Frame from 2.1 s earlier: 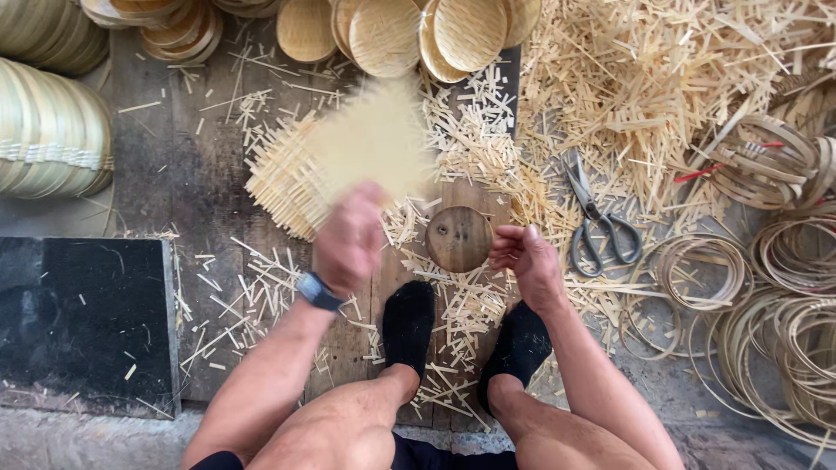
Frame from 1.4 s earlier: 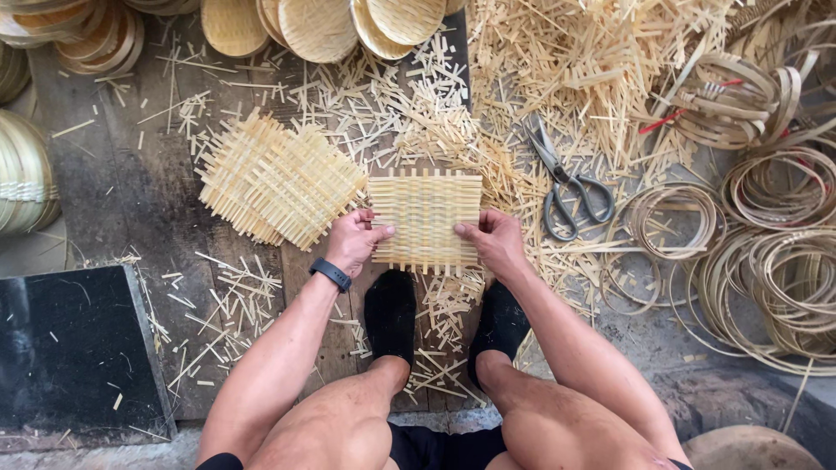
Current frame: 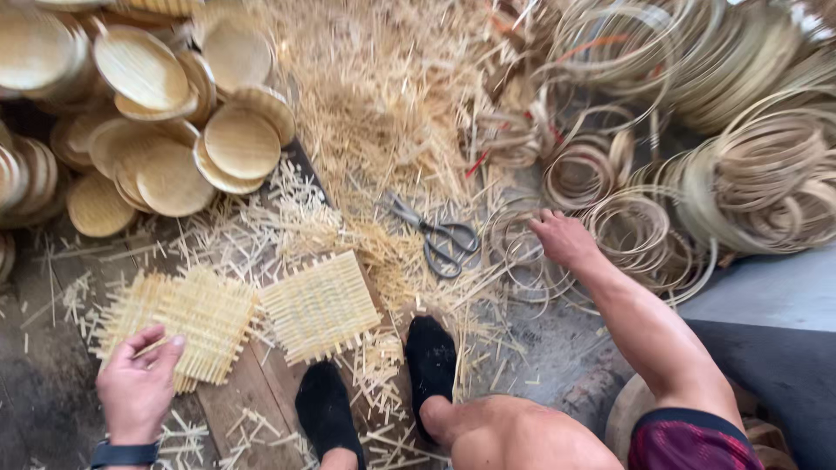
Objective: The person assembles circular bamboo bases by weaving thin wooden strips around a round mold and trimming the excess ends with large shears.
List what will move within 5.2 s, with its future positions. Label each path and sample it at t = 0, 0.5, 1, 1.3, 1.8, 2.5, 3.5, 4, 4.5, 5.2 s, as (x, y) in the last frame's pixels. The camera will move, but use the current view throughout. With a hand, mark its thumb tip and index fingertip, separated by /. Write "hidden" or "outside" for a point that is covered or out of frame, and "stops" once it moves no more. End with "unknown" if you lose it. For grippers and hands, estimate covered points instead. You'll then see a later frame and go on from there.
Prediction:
thin bamboo ring: (529, 243) (377, 420) (367, 400) (319, 332) (323, 354) (317, 325) (338, 300) (338, 303) (340, 307) (341, 295)
left hand: (180, 337)/(164, 326) (268, 284)/(340, 347) (231, 308)/(294, 365) (228, 307)/(272, 307) (284, 310)/(291, 328) (269, 311)/(272, 302) (309, 307)/(300, 308) (310, 311)/(301, 310) (310, 315)/(302, 314) (323, 260)/(324, 265)
right hand: (544, 237)/(533, 225) (340, 376)/(319, 371) (314, 371)/(309, 364) (332, 292)/(329, 285) (338, 295)/(344, 326) (346, 296)/(345, 296) (365, 287)/(367, 280) (364, 290)/(368, 282) (361, 289)/(367, 283) (342, 325)/(353, 342)

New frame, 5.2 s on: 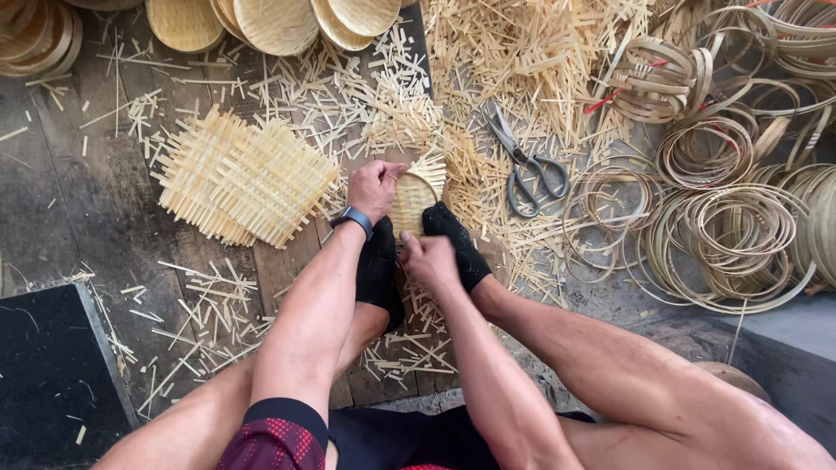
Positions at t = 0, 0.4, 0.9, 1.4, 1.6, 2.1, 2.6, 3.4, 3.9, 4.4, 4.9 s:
woven bamboo mat: (413, 202) (406, 207) (395, 194) (392, 203) (406, 164) (405, 188) (406, 183) (410, 191) (410, 193) (406, 194) (401, 190)
thin bamboo ring: (409, 206) (404, 212) (393, 196) (389, 204) (402, 166) hidden hidden hidden hidden hidden hidden
round wooden mold with block handle: hidden hidden hidden hidden (397, 166) (402, 198) (404, 192) (408, 199) (408, 199) (404, 202) (399, 199)
large metal shears: (521, 161) (521, 161) (521, 161) (521, 161) (521, 161) (504, 182) (487, 225) (477, 201) (464, 193) stops
left hand: (404, 163)/(399, 170) (400, 169)/(399, 174) (367, 164)/(362, 173) (379, 181)/(371, 174) (396, 194)/(392, 189) (411, 218)/(409, 183) (424, 200)/(394, 177) (419, 216)/(409, 183) (420, 214)/(401, 189) (403, 216)/(406, 189) (402, 227)/(402, 199)
right hand: (403, 236)/(406, 257) (426, 187)/(432, 195) (570, 96)/(578, 112) (674, 231)/(681, 223) (575, 222)/(579, 224) (508, 220)/(521, 201) (477, 244)/(504, 233) (494, 211)/(508, 201) (480, 206)/(497, 191) (483, 198)/(493, 190) (498, 195)/(503, 193)

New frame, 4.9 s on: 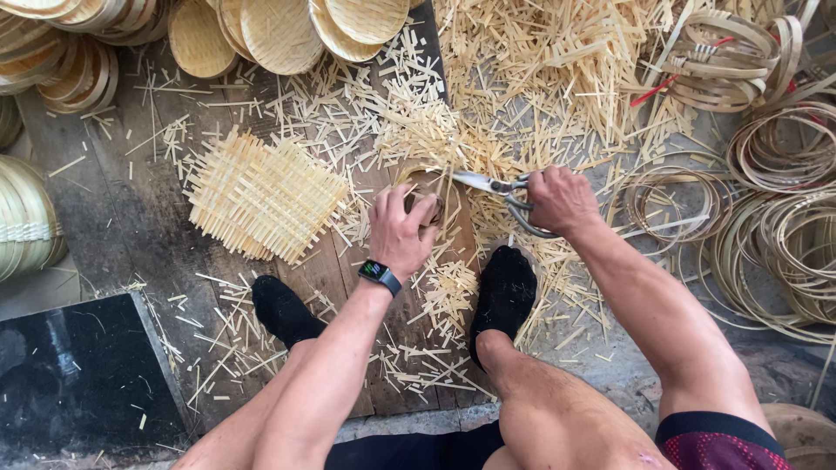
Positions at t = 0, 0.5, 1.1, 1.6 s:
woven bamboo mat: (425, 193) (424, 199) (427, 204) (432, 210)
large metal shears: (502, 191) (501, 196) (488, 193) (487, 198)
right hand: (539, 191)/(545, 187) (526, 205)/(542, 195) (506, 209)/(531, 189) (510, 213)/(530, 195)

